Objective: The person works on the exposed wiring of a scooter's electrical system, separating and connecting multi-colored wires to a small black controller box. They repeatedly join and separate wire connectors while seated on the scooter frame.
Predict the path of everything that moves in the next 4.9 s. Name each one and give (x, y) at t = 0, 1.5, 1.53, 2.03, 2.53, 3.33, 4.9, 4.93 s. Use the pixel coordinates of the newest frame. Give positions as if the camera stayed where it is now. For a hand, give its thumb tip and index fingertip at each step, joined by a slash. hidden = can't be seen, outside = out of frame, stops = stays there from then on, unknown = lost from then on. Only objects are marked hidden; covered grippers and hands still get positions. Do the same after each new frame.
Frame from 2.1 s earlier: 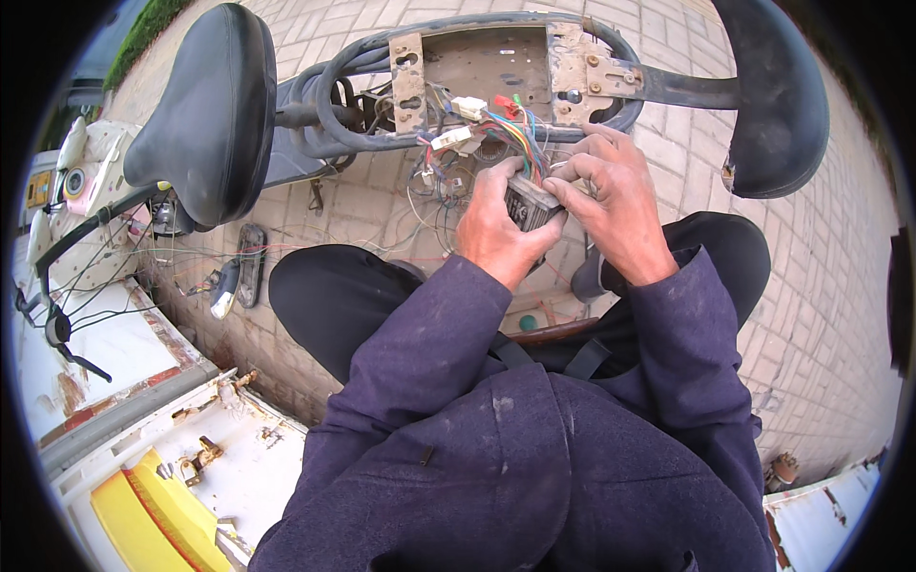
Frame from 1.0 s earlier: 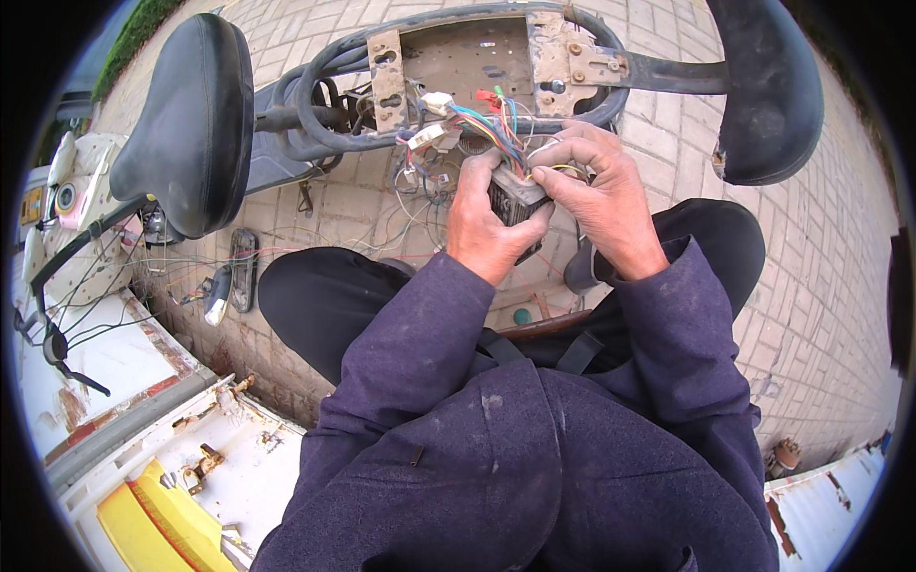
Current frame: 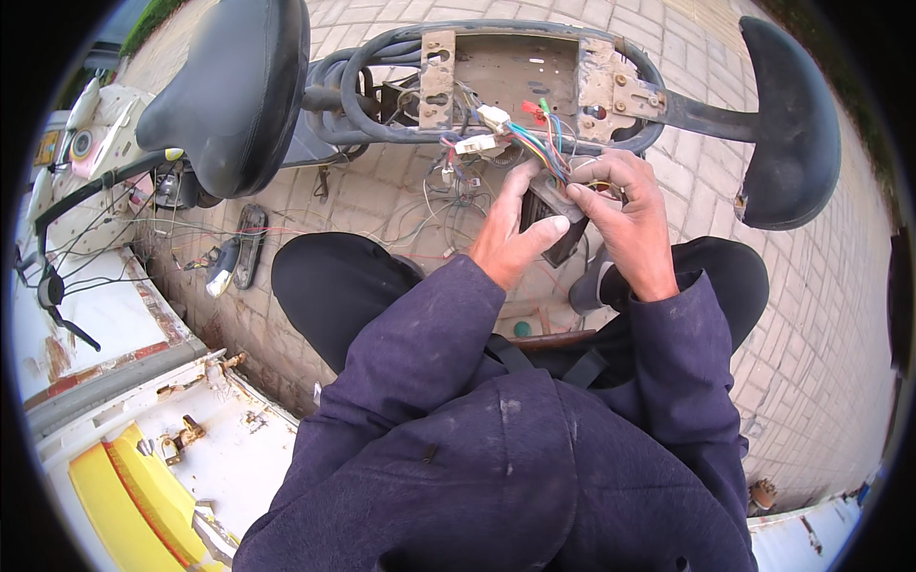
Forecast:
black finned controller box: (554, 217) (553, 230) (553, 231) (555, 232) (531, 237) (525, 240) (530, 230) (530, 229)
multi-colored wire bundle with connectors: (541, 147) (527, 168) (528, 169) (521, 164) (519, 172) (510, 170) (513, 163) (513, 162)
left hand: (565, 222)/(544, 156) (494, 149)/(518, 144) (493, 148)/(518, 144) (477, 148)/(506, 148) (482, 148)/(517, 143) (522, 203)/(505, 204) stops
right hand: (575, 195)/(579, 182) (576, 169)/(583, 163) (577, 170)/(586, 163) (573, 186)/(562, 180) (549, 218)/(545, 202) (541, 210)/(545, 199) (537, 194)/(543, 188) (536, 192)/(541, 188)

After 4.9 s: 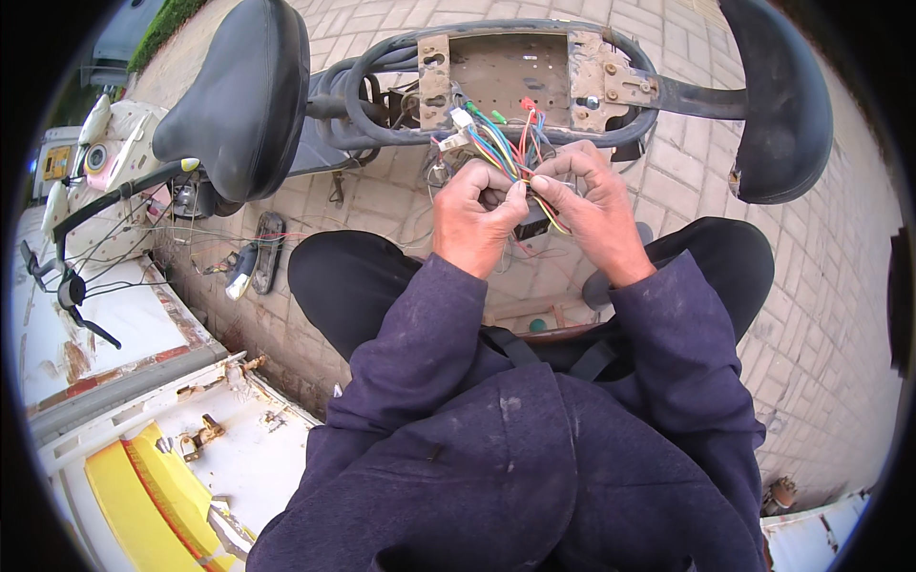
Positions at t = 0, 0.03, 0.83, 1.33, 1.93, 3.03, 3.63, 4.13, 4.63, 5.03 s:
black finned controller box: (531, 222) (532, 221) (528, 227) (529, 223) (531, 219) (514, 148) (509, 153) stops
multi-colored wire bundle with connectors: (511, 157) (511, 156) (515, 150) (511, 150) (498, 135) (471, 87) (465, 88) stops
left hand: (522, 190)/(510, 197) (523, 190)/(510, 197) (523, 177)/(515, 185) (521, 175)/(511, 185) (503, 158)/(470, 111) (466, 89)/(464, 91) (464, 95)/(459, 93) (457, 89)/(457, 91) (461, 86)/(460, 92) (447, 79)/(452, 92)
right hand: (535, 186)/(541, 181) (534, 184)/(540, 181) (542, 183)/(538, 174) (539, 175)/(534, 174) (527, 156)/(519, 162) (488, 85)/(483, 90) (485, 90)/(477, 94) stops

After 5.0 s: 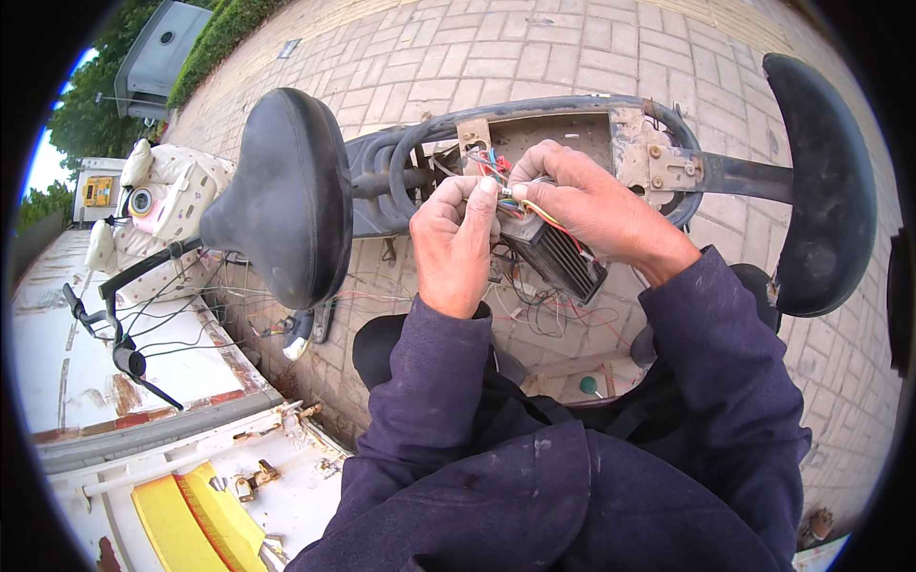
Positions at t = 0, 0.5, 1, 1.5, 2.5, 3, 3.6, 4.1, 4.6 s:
black finned controller box: (554, 256) (556, 255) (554, 255) (554, 256) (564, 265) (569, 265) (566, 264) (566, 261) (578, 246)
multi-colored wire bundle with connectors: (507, 187) (508, 188) (507, 186) (506, 187) (516, 204) (528, 208) (524, 209) (534, 206) (551, 178)
left hand: (491, 182)/(497, 191) (495, 183)/(500, 190) (495, 184)/(498, 192) (495, 184)/(497, 194) (517, 221)/(511, 209) (527, 237)/(521, 227) (531, 237)/(521, 225) (529, 233)/(521, 220) (504, 233)/(489, 207)
right hand: (526, 190)/(516, 190) (525, 188)/(515, 195) (524, 189)/(514, 196) (524, 189)/(514, 198) (547, 214)/(545, 209) (548, 194)/(550, 202) (541, 206)/(545, 209) (559, 184)/(554, 193) (578, 160)/(569, 174)

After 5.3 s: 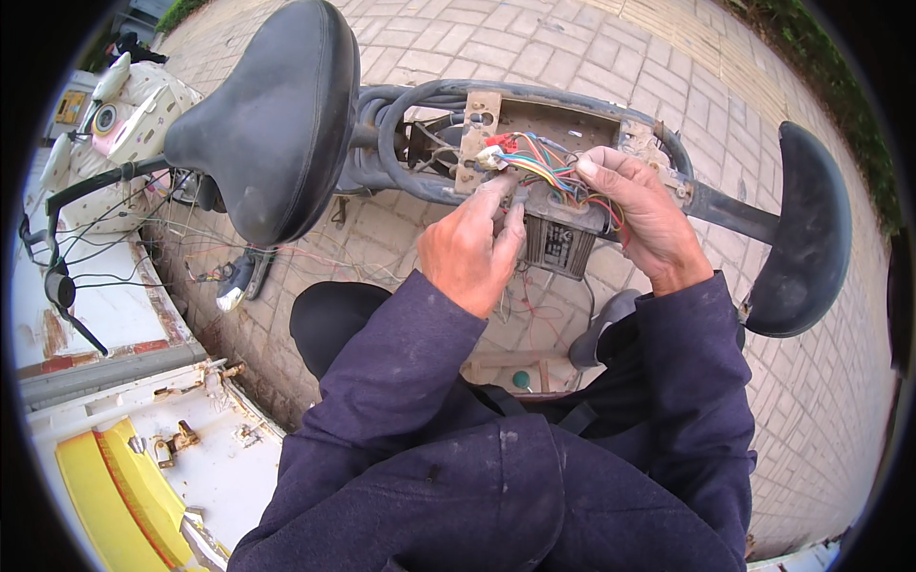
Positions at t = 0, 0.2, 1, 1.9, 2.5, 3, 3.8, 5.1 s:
multi-colored wire bundle with connectors: (545, 167) (544, 170) (540, 184) (540, 189) (543, 189) (544, 191) (544, 186) (544, 180)
left hand: (516, 210)/(512, 179) (516, 217)/(512, 187) (515, 234)/(502, 218) (514, 240)/(511, 220) (518, 235)/(512, 207) (518, 233)/(516, 215) (511, 239)/(518, 230) (507, 219)/(519, 226)
right hand: (584, 163)/(572, 169) (582, 166)/(573, 173) (570, 176)/(567, 186) (568, 185)/(562, 195) (566, 185)/(560, 195) (565, 184)/(561, 199) (567, 175)/(560, 191) (566, 172)/(559, 186)

